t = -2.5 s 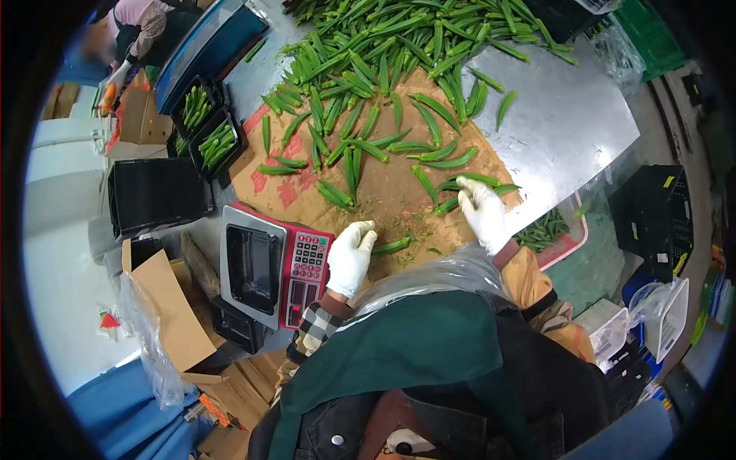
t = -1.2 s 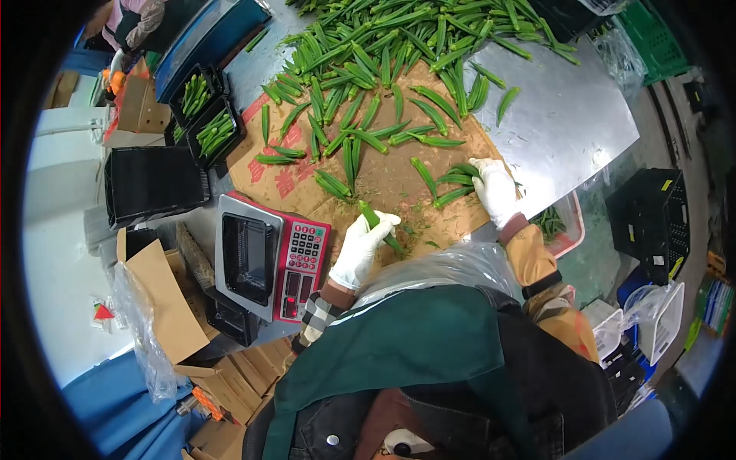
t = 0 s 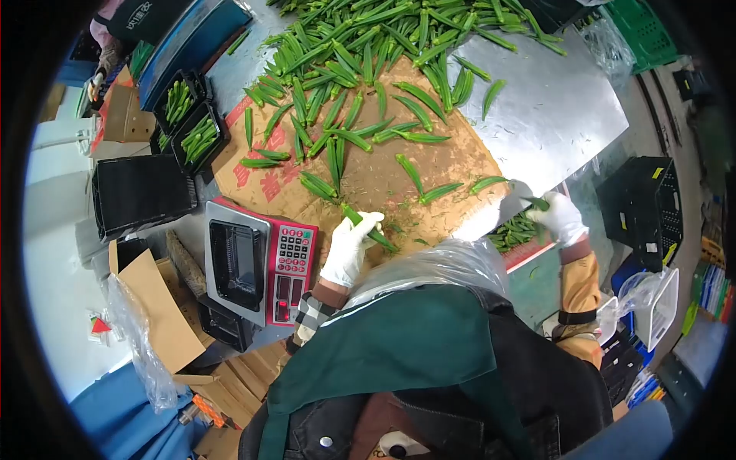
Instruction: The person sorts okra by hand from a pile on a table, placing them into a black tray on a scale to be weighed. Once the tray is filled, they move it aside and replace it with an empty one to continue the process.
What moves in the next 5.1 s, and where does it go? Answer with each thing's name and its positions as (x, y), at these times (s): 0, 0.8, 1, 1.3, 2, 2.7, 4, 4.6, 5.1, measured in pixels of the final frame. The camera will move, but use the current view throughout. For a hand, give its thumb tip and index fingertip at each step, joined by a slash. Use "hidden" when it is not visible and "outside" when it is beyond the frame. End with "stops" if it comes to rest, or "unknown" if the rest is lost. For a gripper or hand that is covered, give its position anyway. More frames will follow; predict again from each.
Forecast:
bunch of green okra: (368, 228) (359, 230) (327, 196) (343, 173) (378, 125) (345, 149) (369, 206) (331, 232) (215, 279)
handful of green okra: (440, 192) (434, 194) (446, 175) (409, 139) (408, 109) (434, 84) (383, 180) hidden hidden
left hand: (373, 218)/(377, 218) (361, 217)/(367, 217) (339, 195)/(343, 200) (357, 146)/(363, 125) (369, 135)/(366, 115) (353, 153)/(327, 144) (309, 183)/(362, 176) (264, 231)/(318, 199) (169, 281)/(198, 256)
right hand: (529, 214)/(538, 203) (440, 205)/(442, 187) (443, 191)/(442, 178) (424, 148)/(419, 132) (416, 119)/(422, 101) (439, 96)/(452, 80) (378, 200)/(373, 177) (353, 222)/(350, 192) (378, 256)/(363, 245)

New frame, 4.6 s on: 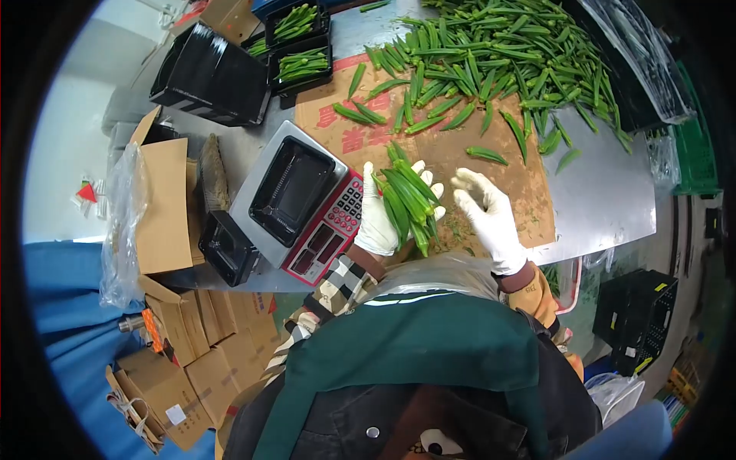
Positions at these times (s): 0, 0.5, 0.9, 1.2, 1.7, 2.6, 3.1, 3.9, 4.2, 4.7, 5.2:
black plastic tray: (292, 190) (292, 190) (292, 190) (292, 190) (292, 190) (292, 190) (292, 190) (326, 185) (330, 174) (303, 73) (292, 57)
bunch of green okra: (408, 204) (267, 191) (295, 188) (295, 188) (295, 188) (295, 188) (295, 188) (329, 182) (332, 173) (304, 72) (292, 54)
green okra pod: hidden (414, 247) (404, 244) (395, 242) hidden hidden hidden hidden hidden hidden hidden
left hand: (362, 165)/(423, 166) (224, 162)/(267, 157) (330, 204)/(328, 182) (389, 249)/(388, 231) (261, 195)/(258, 184) (251, 202)/(243, 196) (263, 187)/(258, 181) (283, 196)/(275, 188) (281, 183)/(282, 181) (262, 82)/(258, 89) (267, 66)/(252, 59)
right hand: (456, 197)/(459, 173) (429, 248)/(420, 232) (422, 247)/(423, 238) (412, 245)/(409, 239) (423, 237)/(420, 227) (424, 231)/(422, 224) (410, 173)/(416, 164) (395, 177)/(393, 163) (448, 220)/(448, 214) stops

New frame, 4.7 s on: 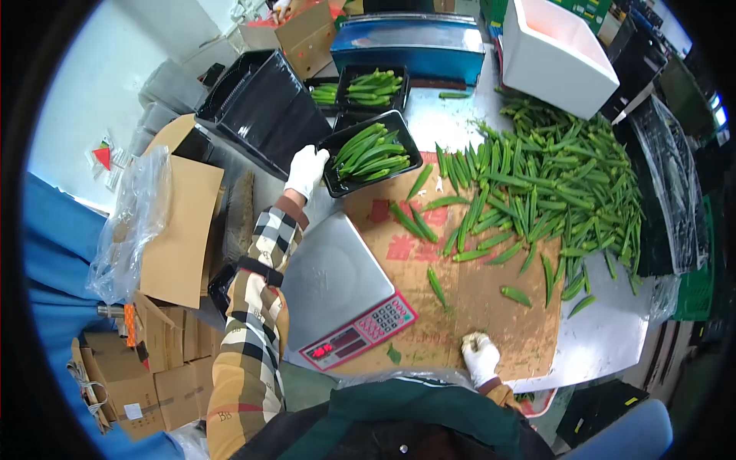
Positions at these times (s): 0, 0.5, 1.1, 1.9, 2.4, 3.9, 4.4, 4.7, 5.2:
black plastic tray: (369, 154) (364, 133) stops
black plastic tray: (222, 290) (222, 290) (237, 301) (310, 285) stops
bunch of green okra: (370, 153) (365, 130) stops
left hand: (327, 153)/(318, 157) (339, 140)/(324, 122) (252, 303)/(254, 307) (312, 329)/(310, 321) (427, 273)/(430, 259) (494, 283)/(487, 252) (474, 347)/(472, 313) (440, 363)/(448, 335) (427, 358)/(424, 337)
right hand: (466, 340)/(471, 339) (466, 342)/(468, 341) (467, 337)/(470, 336) (469, 343)/(469, 338) (579, 332)/(583, 331) (542, 285)/(539, 274) (475, 307)/(489, 274) (500, 331)/(516, 301) (484, 354)/(494, 332)

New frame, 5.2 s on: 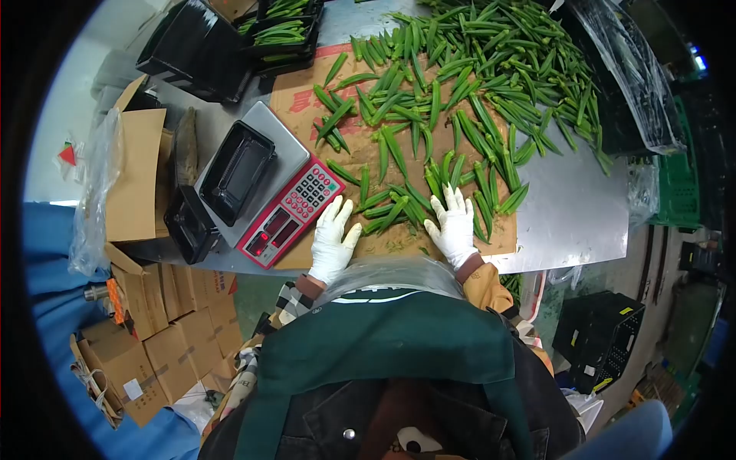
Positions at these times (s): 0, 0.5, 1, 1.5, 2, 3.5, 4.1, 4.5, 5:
left hand: (358, 228)/(349, 203) (336, 233)/(329, 215) (351, 221)/(351, 208) (372, 219)/(377, 196) stops
right hand: (427, 224)/(433, 196) (393, 227)/(388, 210) (419, 255)/(418, 239) (416, 213)/(418, 200) (455, 220)/(467, 211) (495, 225)/(498, 219) (466, 239)/(479, 226) (469, 250)/(482, 223) (471, 241)/(479, 225)

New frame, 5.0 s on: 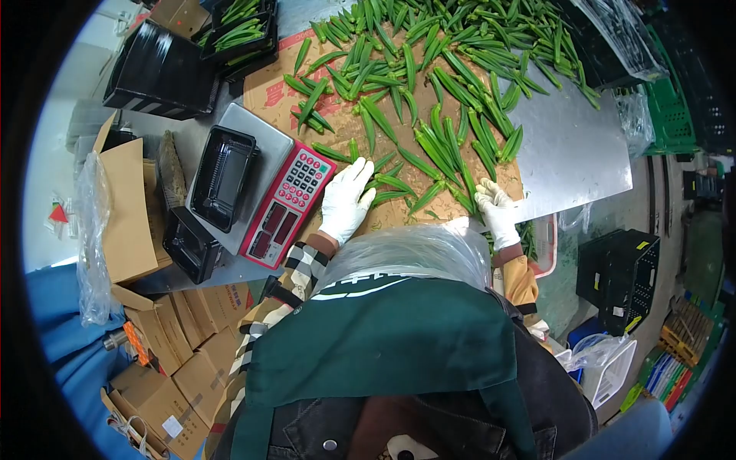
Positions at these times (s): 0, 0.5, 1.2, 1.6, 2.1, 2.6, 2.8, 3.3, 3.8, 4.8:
bunch of green okra: (442, 151) (442, 151) (442, 151) (434, 141) (434, 143) (431, 144) (426, 145) (421, 137) (464, 197) (392, 164)
few green okra pods: (392, 185) (392, 185) (392, 185) (392, 185) (392, 185) (392, 185) (392, 185) (394, 174) (440, 185) hidden
right hand: (476, 195)/(481, 178) (471, 189)/(478, 179) (447, 133)/(455, 119) (432, 133)/(439, 113) (432, 166)/(437, 148) (425, 164)/(446, 131) (421, 167)/(447, 121) (417, 159)/(430, 121) (468, 212)/(476, 180) (395, 180)/(390, 150)

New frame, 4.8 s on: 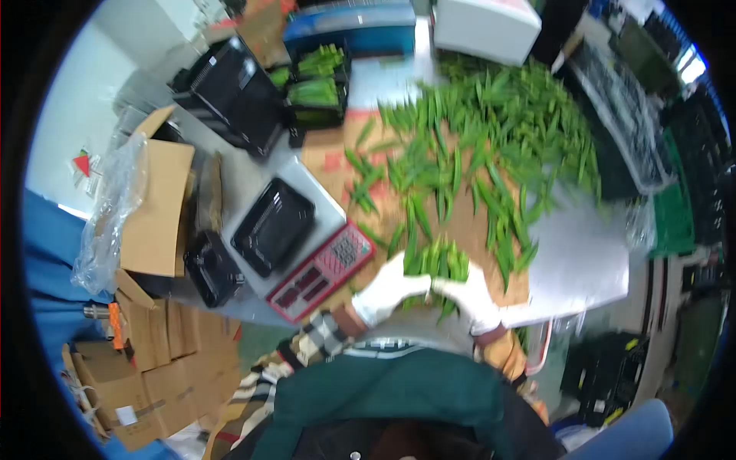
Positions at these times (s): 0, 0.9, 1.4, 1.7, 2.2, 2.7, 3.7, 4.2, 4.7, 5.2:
bunch of green okra: (436, 267) (316, 220) (257, 232) (257, 232) (257, 232) (257, 232) (274, 224) (275, 238) (278, 233) (286, 225)
long green okra pod: hidden hidden (245, 253) (245, 253) (249, 247) (390, 276) (337, 241) hidden hidden hidden
green okra pod: hidden hidden hidden hidden hidden hidden hidden hidden (347, 194) (360, 254)
left hand: (431, 280)/(434, 251) (306, 239)/(293, 203) (209, 234)/(212, 223) (196, 262)/(200, 253) (269, 259)/(259, 257) (357, 309)/(358, 295) (266, 253)/(261, 237) (274, 263)/(248, 241) (254, 261)/(228, 251) (273, 251)/(250, 232)
right hand: (436, 280)/(436, 254) (327, 215)/(318, 216) (390, 246)/(383, 249) (431, 279)/(426, 277) (405, 274)/(401, 272) (385, 264)/(383, 261) (349, 251)/(344, 232) (284, 226)/(270, 211) (363, 205)/(362, 195) (386, 269)/(380, 257)

